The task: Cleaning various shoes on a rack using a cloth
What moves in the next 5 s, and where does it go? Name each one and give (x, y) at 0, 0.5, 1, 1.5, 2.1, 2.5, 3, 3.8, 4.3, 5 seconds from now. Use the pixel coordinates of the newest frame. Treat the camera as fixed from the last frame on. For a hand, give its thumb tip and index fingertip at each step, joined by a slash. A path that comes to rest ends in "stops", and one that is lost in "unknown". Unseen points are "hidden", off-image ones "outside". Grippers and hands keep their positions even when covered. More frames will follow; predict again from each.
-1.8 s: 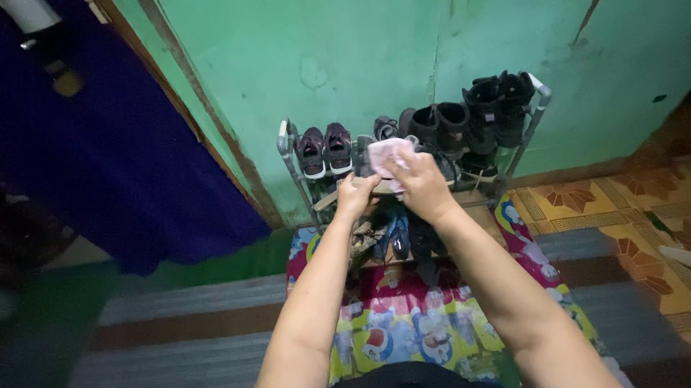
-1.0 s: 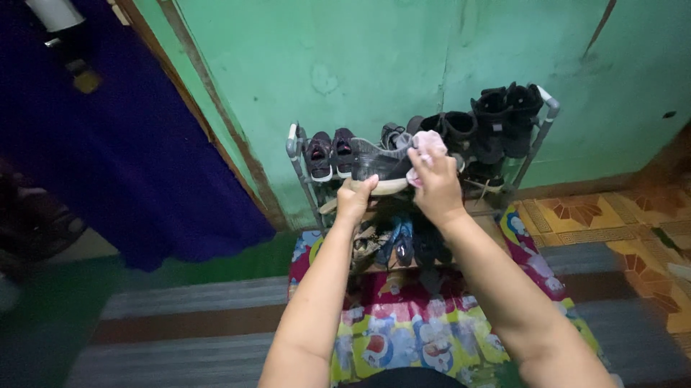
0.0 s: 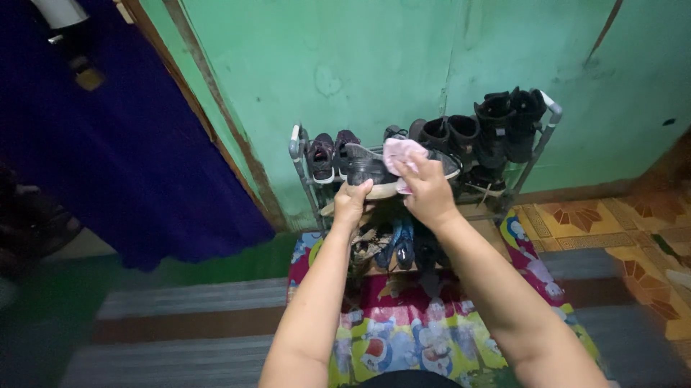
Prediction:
gray sneaker with cream sole: (396, 172) (394, 173) (399, 188) (400, 182) (386, 188) (376, 186) (372, 191) (380, 187) (382, 184) (370, 182)
pink cloth: (403, 156) (446, 189) (441, 198) (430, 196) (433, 201) (388, 176) (409, 169) (424, 160) (419, 148) (428, 148)
left hand: (369, 182)/(368, 177) (353, 196)/(350, 175) (353, 202)/(347, 208) (374, 170)/(377, 189) (382, 194)/(381, 184) (385, 199)/(380, 183) (386, 209)/(378, 194) (382, 201)/(365, 179) (378, 190)/(376, 177) (385, 201)/(382, 191)
right hand: (408, 184)/(393, 163) (461, 147)/(453, 155) (448, 157)/(447, 163) (436, 160)/(439, 155) (432, 178)/(432, 169) (395, 200)/(383, 181) (417, 189)/(403, 173) (426, 183)/(414, 164) (422, 178)/(410, 150) (434, 165)/(420, 146)

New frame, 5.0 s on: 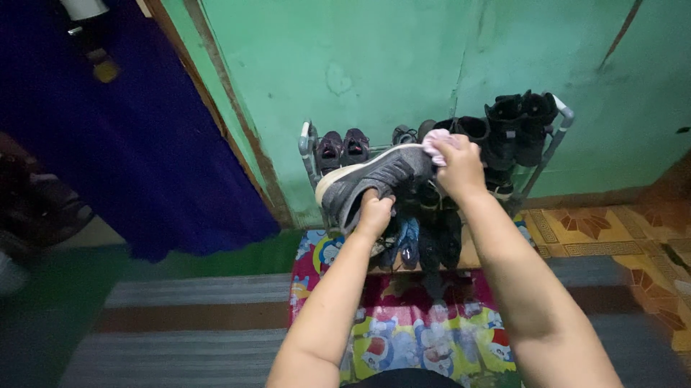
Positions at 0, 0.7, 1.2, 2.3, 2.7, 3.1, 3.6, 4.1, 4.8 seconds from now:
gray sneaker with cream sole: (378, 178) (378, 174) (384, 178) (384, 168) (393, 169) (396, 169) (398, 173) (400, 181) (370, 176)
pink cloth: (437, 144) (426, 141) (431, 149) (403, 176) (428, 148) (446, 128) (440, 175) (423, 146) (392, 161)
left hand: (393, 197)/(390, 188) (391, 191)/(384, 176) (386, 190)/(375, 170) (370, 185)/(379, 176) (375, 183)/(385, 174) (381, 187)/(387, 177) (380, 190)/(389, 182) (395, 187)/(357, 153) (364, 181)/(359, 171)
right hand: (443, 162)/(430, 142) (431, 172)/(417, 144) (427, 187)/(422, 150) (410, 200)/(397, 176) (429, 169)/(423, 141) (440, 142)/(443, 117) (428, 150)/(431, 140) (411, 147)/(417, 127) (398, 182)/(386, 157)

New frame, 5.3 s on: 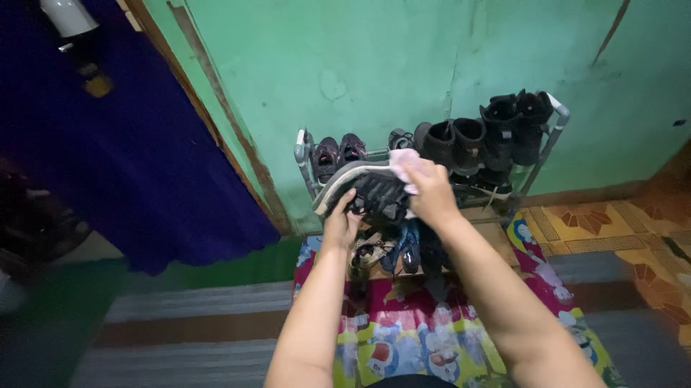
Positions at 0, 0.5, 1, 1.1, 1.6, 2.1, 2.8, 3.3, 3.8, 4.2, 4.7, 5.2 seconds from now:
gray sneaker with cream sole: (373, 189) (367, 182) (373, 181) (369, 184) (364, 183) (365, 177) (368, 151) (374, 147) (385, 161) (396, 172) (403, 183) (402, 181)
pink cloth: (405, 166) (414, 165) (419, 160) (393, 158) (390, 158) (422, 163) (429, 204) (433, 208) (398, 168) (399, 157) (431, 142) (410, 157)
left hand: (352, 193)/(350, 181) (343, 191)/(347, 184) (348, 189)/(354, 181) (349, 191)/(354, 184) (342, 186)/(351, 180) (333, 180)/(345, 172) (369, 187)/(361, 162) (374, 190)/(366, 162) (382, 191)/(372, 169) (382, 193)/(383, 178) (382, 201)/(385, 188) (385, 196)/(388, 180)
right hand: (413, 189)/(399, 163) (421, 188)/(409, 165) (424, 179)/(410, 157) (407, 178)/(391, 155) (403, 182)/(386, 159) (418, 182)/(414, 152) (418, 188)/(418, 189) (416, 189)/(414, 190) (409, 187)/(399, 164) (414, 181)/(397, 159) (435, 169)/(423, 144) (424, 178)/(411, 158)

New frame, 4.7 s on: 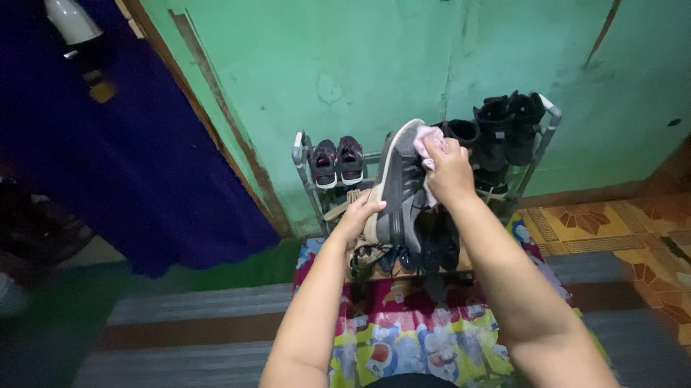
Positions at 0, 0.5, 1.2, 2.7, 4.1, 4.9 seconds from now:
gray sneaker with cream sole: (402, 185) (401, 183) (381, 155) (388, 163) (387, 153) (395, 171)
pink cloth: (429, 144) (409, 160) (396, 173) (416, 158) (418, 206) (421, 144)
left hand: (382, 204)/(385, 191) (385, 199)/(387, 183) (378, 177)/(362, 162) (374, 177)/(374, 165) (394, 190)/(360, 172) (366, 205)/(361, 172)
right hand: (433, 172)/(421, 146) (423, 180)/(409, 161) (410, 195)/(392, 176) (426, 183)/(407, 162) (410, 187)/(408, 178) (426, 162)/(418, 141)

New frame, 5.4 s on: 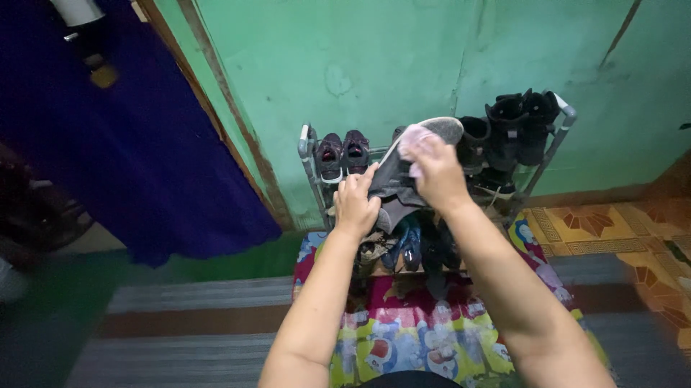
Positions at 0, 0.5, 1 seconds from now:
gray sneaker with cream sole: (408, 172) (412, 169) (403, 160)
pink cloth: (416, 144) (455, 131) (418, 202)
right hand: (423, 165)/(411, 146) (451, 145)/(452, 122) (421, 187)/(414, 175)

